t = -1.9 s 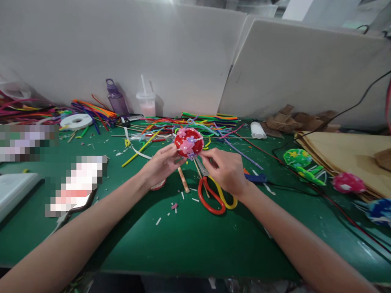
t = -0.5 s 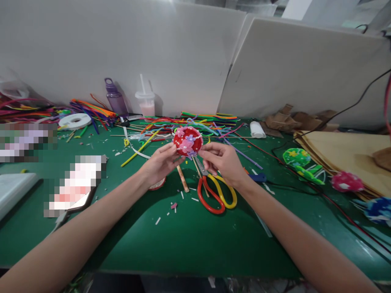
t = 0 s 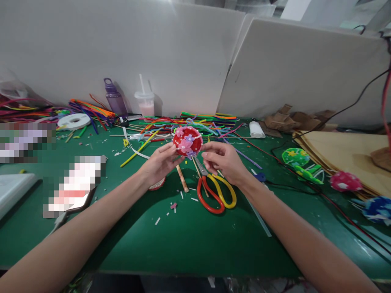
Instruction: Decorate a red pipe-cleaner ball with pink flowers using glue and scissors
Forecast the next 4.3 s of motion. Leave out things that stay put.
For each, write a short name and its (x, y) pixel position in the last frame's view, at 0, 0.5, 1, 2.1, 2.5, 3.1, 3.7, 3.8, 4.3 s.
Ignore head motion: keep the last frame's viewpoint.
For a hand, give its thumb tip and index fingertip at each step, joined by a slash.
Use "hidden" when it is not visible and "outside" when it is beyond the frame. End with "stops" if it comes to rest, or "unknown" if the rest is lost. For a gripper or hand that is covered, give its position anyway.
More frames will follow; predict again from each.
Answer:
red pipe-cleaner ball with pink flowers: (188, 142) (189, 142) (189, 143) (191, 147) (189, 148) (191, 147) (194, 151) stops
left hand: (178, 147)/(179, 147) (180, 149)/(181, 148) (180, 149)/(180, 149) (181, 150)/(180, 151) (179, 150)/(178, 152) (182, 151)/(184, 147) (183, 154)/(184, 153) (184, 154)/(185, 155) (185, 152)/(184, 157)
right hand: (201, 154)/(199, 153) (198, 152)/(201, 155) (200, 154)/(199, 154) (203, 145)/(203, 152) (200, 148)/(200, 152) (203, 149)/(208, 153) (204, 153)/(207, 154) stops

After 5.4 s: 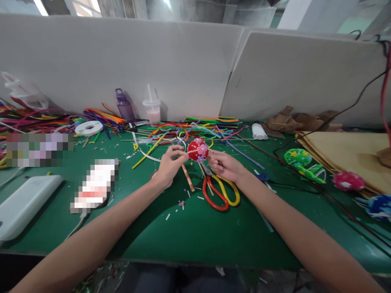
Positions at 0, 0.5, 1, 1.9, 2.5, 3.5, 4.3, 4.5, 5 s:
red pipe-cleaner ball with pink flowers: (198, 151) (197, 149) (196, 151) (198, 151) (196, 152) (202, 157) (198, 168) (197, 173) (197, 173)
left hand: (189, 156)/(189, 158) (189, 155)/(190, 156) (186, 156)/(186, 159) (188, 151)/(190, 153) (186, 152)/(186, 155) (191, 158)/(195, 154) (194, 161)/(196, 163) stops
right hand: (206, 155)/(213, 156) (205, 155)/(212, 156) (204, 156)/(213, 158) (207, 155)/(211, 156) (205, 155)/(210, 156) (209, 159)/(218, 161) (203, 160)/(201, 164) (203, 162)/(205, 169) (203, 163)/(205, 168)

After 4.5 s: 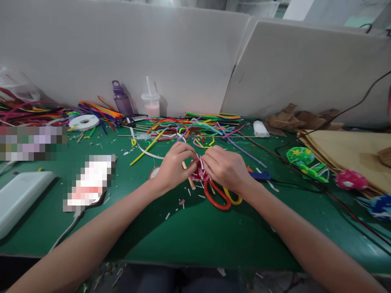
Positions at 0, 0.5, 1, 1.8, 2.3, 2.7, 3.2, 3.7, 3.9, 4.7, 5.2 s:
red pipe-cleaner ball with pink flowers: (199, 170) (199, 171) (199, 173) (199, 173) (199, 175) (199, 170) (202, 166) (206, 155) (205, 154) (204, 149) (200, 154)
left hand: (196, 160)/(198, 162) (196, 161)/(198, 163) (195, 160)/(196, 165) (198, 164)/(194, 169) (198, 163)/(194, 170) (193, 155)/(196, 154) (192, 160)/(194, 162) (196, 152)/(194, 160) (206, 161)/(203, 173) (197, 154)/(195, 155) (198, 158)/(198, 151)
right hand: (205, 159)/(207, 167) (204, 160)/(207, 166) (203, 161)/(199, 162) (202, 163)/(199, 166) (203, 165)/(199, 168) (205, 160)/(200, 161) (209, 155)/(204, 156) (216, 149)/(208, 145) (216, 152)/(206, 149) (214, 146)/(211, 143) (211, 151)/(206, 150)

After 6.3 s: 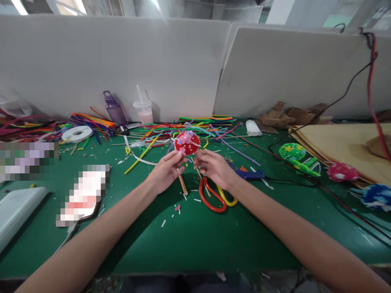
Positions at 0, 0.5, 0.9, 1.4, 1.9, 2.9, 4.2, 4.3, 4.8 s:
red pipe-cleaner ball with pink flowers: (187, 143) (193, 147) (191, 151) (193, 151) (188, 149) (186, 151) (191, 155) stops
left hand: (184, 155)/(182, 154) (189, 158)/(188, 158) (191, 159)/(192, 162) (192, 160)/(193, 162) (191, 160)/(191, 154) (187, 161)/(186, 156) (191, 163)/(192, 158) (190, 160)/(191, 158) (184, 154)/(188, 154)
right hand: (198, 155)/(197, 155) (193, 161)/(193, 159) (193, 163)/(196, 166) (193, 164)/(194, 163) (198, 155)/(199, 157) (200, 157)/(201, 157) (205, 156)/(205, 159) (205, 155)/(205, 157) (202, 155)/(208, 160)

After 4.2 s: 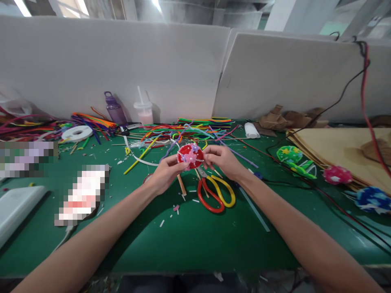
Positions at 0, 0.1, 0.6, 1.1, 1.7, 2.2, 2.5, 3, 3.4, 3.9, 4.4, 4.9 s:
left hand: (190, 164)/(191, 158) (189, 161)/(190, 159) (183, 155)/(188, 155) (184, 158)/(188, 155) (182, 155)/(184, 154) (186, 158)/(187, 154) (188, 162)/(186, 157) (186, 159)/(184, 153) (185, 158)/(186, 154) (188, 162)/(186, 158) stops

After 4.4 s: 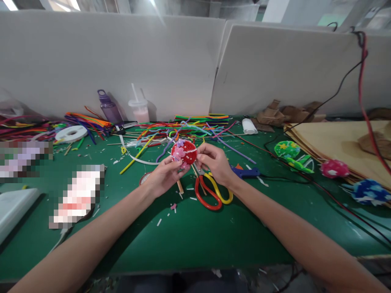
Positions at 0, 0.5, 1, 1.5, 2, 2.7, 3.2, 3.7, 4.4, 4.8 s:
red pipe-cleaner ball with pink flowers: (184, 152) (183, 152) (179, 148) (180, 151) (179, 150) (182, 154) (184, 156) (188, 163) (186, 162) (186, 159)
left hand: (184, 162)/(182, 157) (183, 162)/(182, 155) (180, 157)/(178, 154) (182, 159)/(179, 156) (181, 157)/(179, 155) (182, 162)/(182, 157) (184, 165)/(182, 159) (187, 171)/(186, 166) (186, 171)/(185, 165) (185, 168)/(185, 162)
right hand: (197, 156)/(199, 158) (198, 157)/(200, 159) (188, 158)/(189, 160) (191, 160)/(194, 161) (190, 160)/(193, 163) (195, 156)/(197, 158) (198, 154)/(200, 158) (201, 160)/(201, 162) (200, 159)/(200, 162) (199, 156)/(200, 160)

